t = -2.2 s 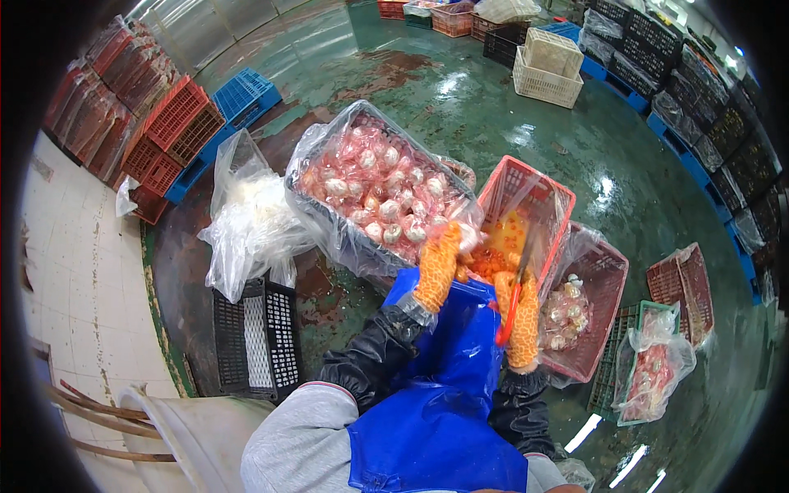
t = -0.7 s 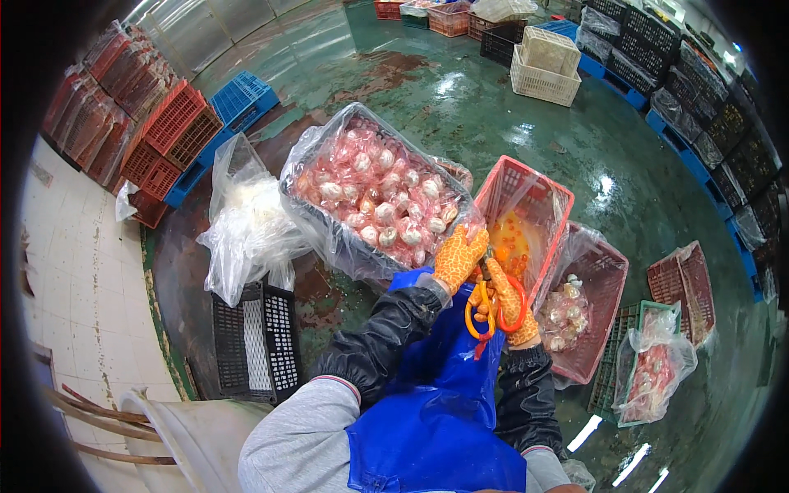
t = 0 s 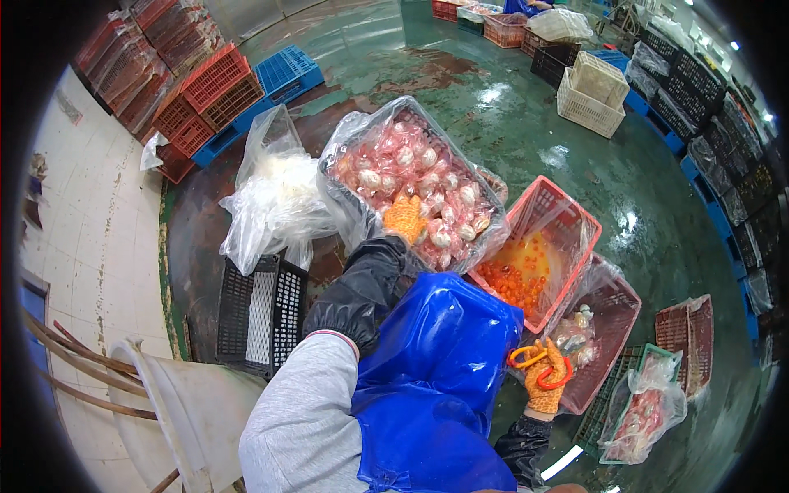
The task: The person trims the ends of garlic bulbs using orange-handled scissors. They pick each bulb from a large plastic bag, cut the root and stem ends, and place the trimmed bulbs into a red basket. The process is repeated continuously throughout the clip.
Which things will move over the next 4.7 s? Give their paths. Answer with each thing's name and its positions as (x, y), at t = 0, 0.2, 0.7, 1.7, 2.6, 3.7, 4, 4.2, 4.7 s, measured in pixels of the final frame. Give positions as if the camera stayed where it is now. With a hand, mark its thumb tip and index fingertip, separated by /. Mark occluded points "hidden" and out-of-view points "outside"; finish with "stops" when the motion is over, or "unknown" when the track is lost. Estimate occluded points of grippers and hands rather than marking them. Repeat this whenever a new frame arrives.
orange-handled scissors: (551, 357) (551, 353) (527, 302) (536, 310) (515, 318) (524, 309) (525, 303) (529, 307) (552, 377)
white bulb in plastic wrapper: hidden (420, 197) (478, 232) (512, 298) (501, 263) (517, 250) (516, 247) (523, 246) hidden
left hand: (430, 217)/(415, 196) (419, 199)/(414, 192) (457, 218)/(487, 222) (511, 282)/(515, 295) (506, 265)/(507, 259) (516, 253)/(515, 252) (519, 254)/(506, 254) (528, 260)/(517, 247) (432, 245)/(428, 218)
right hand: (545, 355)/(548, 341) (549, 348)/(549, 335) (520, 309)/(544, 286) (529, 300)/(535, 286) (498, 319)/(512, 300) (543, 293)/(511, 301) (520, 284)/(508, 301) (530, 293)/(516, 301) (560, 370)/(557, 358)

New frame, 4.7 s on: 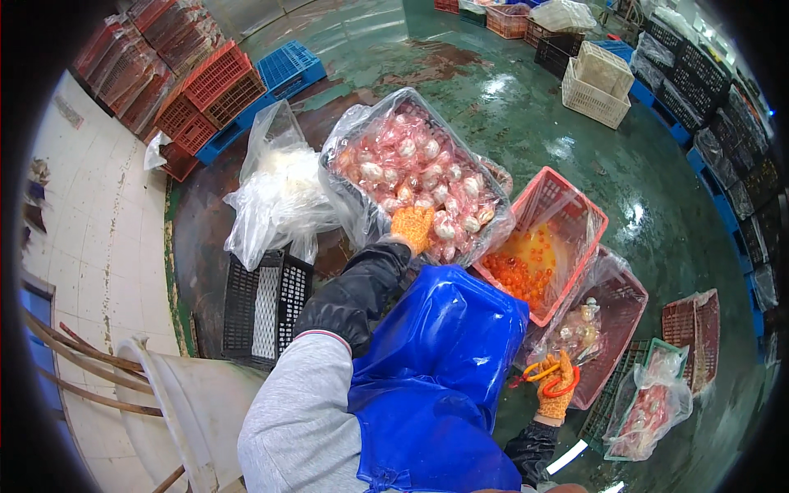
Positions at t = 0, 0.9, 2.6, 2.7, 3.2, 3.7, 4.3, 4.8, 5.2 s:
orange-handled scissors: (557, 371) (541, 337) (509, 312) (511, 312) (519, 307) (526, 307) (524, 305) (539, 317) (565, 373)
white bulb in plastic wrapper: hidden (399, 185) (502, 242) (504, 242) (512, 247) (516, 245) (516, 236) (568, 235) hidden
left hand: (435, 237)/(431, 210) (383, 178)/(403, 178) (496, 247)/(505, 237) (500, 249)/(507, 238) (509, 257)/(512, 247) (517, 248)/(520, 248) (520, 240)/(519, 247) (578, 259)/(568, 257) (502, 208)/(492, 177)
right hand: (565, 364)/(562, 351) (544, 320)/(543, 307) (492, 313)/(505, 295) (494, 312)/(506, 297) (503, 306)/(510, 292) (541, 292)/(508, 300) (523, 287)/(509, 305) (557, 296)/(540, 296) (567, 368)/(570, 357)

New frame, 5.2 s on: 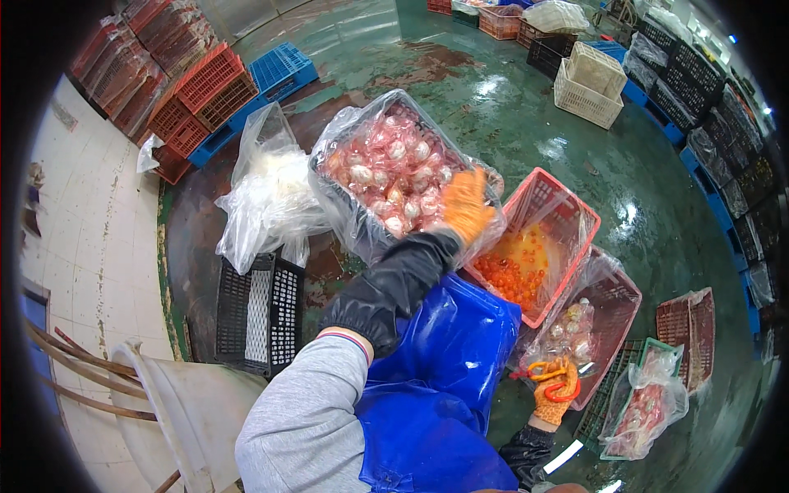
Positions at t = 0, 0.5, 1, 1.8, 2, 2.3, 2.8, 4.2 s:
orange-handled scissors: (558, 375) (544, 345) (534, 302) (509, 309) (511, 308) (519, 307) (519, 303) (541, 361)
white bulb in plastic wrapper: hidden (474, 217) (506, 280) (505, 250) (506, 249) (511, 250) (513, 240) hidden
left hand: (495, 210)/(484, 178) (455, 210)/(455, 210) (510, 278)/(514, 286) (501, 248)/(502, 248) (502, 251)/(506, 257) (509, 249)/(512, 273) (511, 244)/(511, 246) (436, 222)/(429, 224)
right hand: (561, 370)/(564, 359) (548, 329)/(549, 315) (522, 292)/(531, 275) (493, 308)/(504, 290) (495, 308)/(503, 295) (508, 306)/(504, 300) (536, 284)/(505, 294) (551, 354)/(546, 343)

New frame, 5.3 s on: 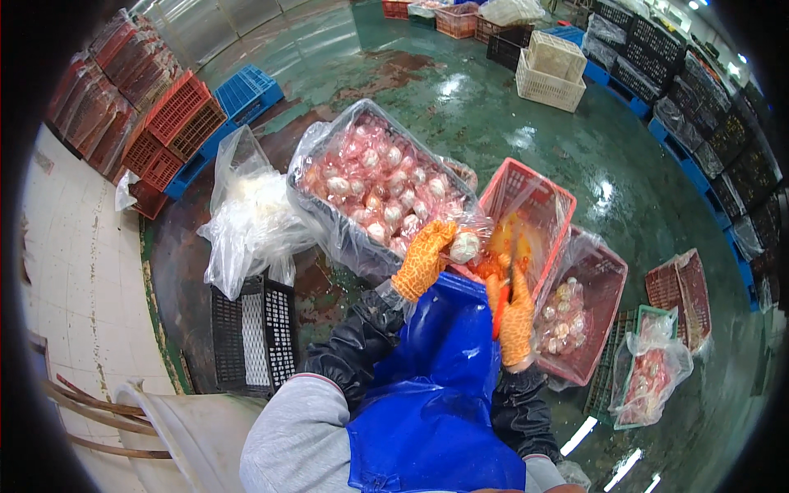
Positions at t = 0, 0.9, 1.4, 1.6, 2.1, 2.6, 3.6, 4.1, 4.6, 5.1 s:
orange-handled scissors: (504, 293) (516, 296) (496, 298) (494, 298) (501, 288) (500, 284) (547, 344) (543, 337) (517, 307) (512, 285)
white bulb in plastic wrapper: (464, 245) (493, 263) (487, 241) (485, 240) (488, 236) (484, 233) hidden hidden hidden hidden
white bulb in plastic wrapper: hidden hidden hidden hidden hidden hidden hidden (353, 192) (428, 227) (493, 304)
left hand: (450, 241)/(459, 233) (479, 258)/(484, 256) (475, 238)/(476, 234) (479, 237)/(478, 230) (482, 234)/(481, 236) (478, 224)/(481, 227) (361, 193)/(343, 173) (359, 191)/(345, 185) (416, 211)/(428, 199) (483, 294)/(501, 296)
right hand: (490, 282)/(503, 262) (507, 288)/(514, 272) (478, 301)/(492, 278) (476, 297)/(484, 284) (496, 286)/(485, 289) (522, 263)/(477, 272) (550, 344)/(546, 334) (535, 335)/(536, 323) (509, 300)/(511, 286) (501, 288)/(505, 256)

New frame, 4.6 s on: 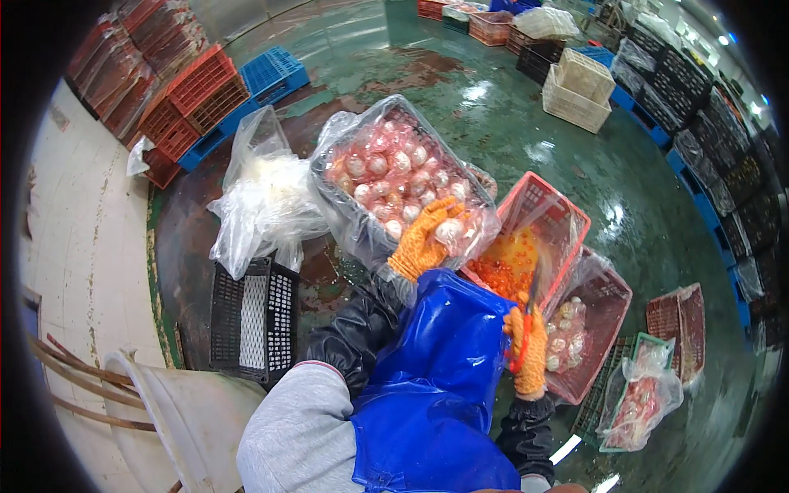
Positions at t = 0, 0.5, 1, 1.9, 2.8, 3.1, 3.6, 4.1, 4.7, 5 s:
orange-handled scissors: (526, 320) (526, 299) (498, 295) (516, 311) (516, 303) (515, 303) (516, 295) (547, 359) (545, 343) (522, 315)
white bulb in plastic wrapper: (450, 230) (505, 315) (485, 258) (476, 245) (501, 255) (502, 249) (495, 241) hidden hidden hidden
white bulb in plastic wrapper: hidden hidden hidden hidden hidden hidden hidden hidden (392, 195) (436, 219)
left hand: (440, 213)/(453, 202) (498, 305)/(513, 307) (474, 245)/(489, 249) (472, 239)/(480, 254) (497, 247)/(499, 263) (501, 250)/(504, 246) (507, 249)/(505, 248) (424, 197)/(399, 173) (380, 177)/(382, 182) (412, 199)/(424, 201)
right hand: (520, 312)/(523, 299) (516, 300)/(523, 269) (507, 300)/(521, 277) (500, 306)/(515, 288) (519, 303)/(500, 313) (536, 287)/(500, 293) (532, 275)/(502, 287) (544, 356)/(551, 344) (549, 335)/(545, 324) (523, 302)/(543, 279)

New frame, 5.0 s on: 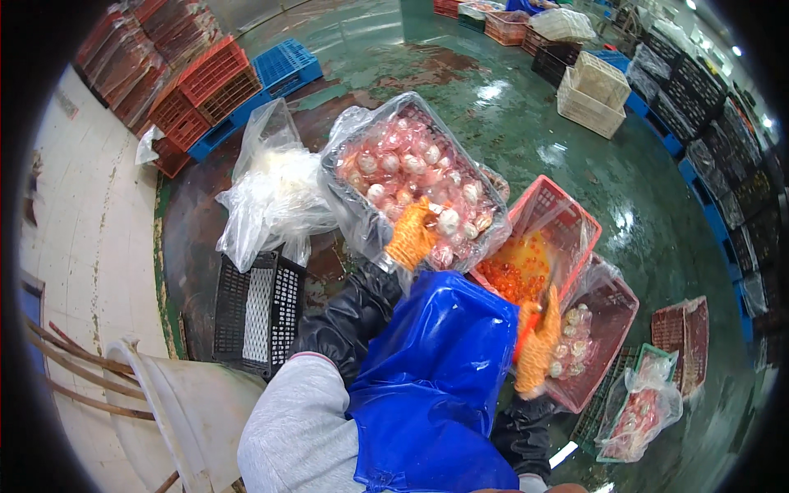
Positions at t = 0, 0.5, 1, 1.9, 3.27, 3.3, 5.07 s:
orange-handled scissors: (530, 323) (533, 296) (533, 312) (524, 317) (520, 312) (521, 312) (525, 302)
white bulb in plastic wrapper: (448, 221) (491, 283) (519, 282) (486, 235) (512, 257) (512, 257) hidden
left hand: (424, 200)/(436, 202) (487, 254)/(498, 263) (514, 288)/(512, 288) (476, 229)/(485, 241) (506, 245)/(512, 261) (507, 244)/(513, 258) (471, 230)/(474, 228)
right hand: (531, 310)/(552, 288) (517, 297)/(519, 286) (521, 302)/(530, 292) (511, 310)/(524, 293) (531, 303)/(499, 304) (535, 301)/(500, 303) (521, 293)/(548, 270)

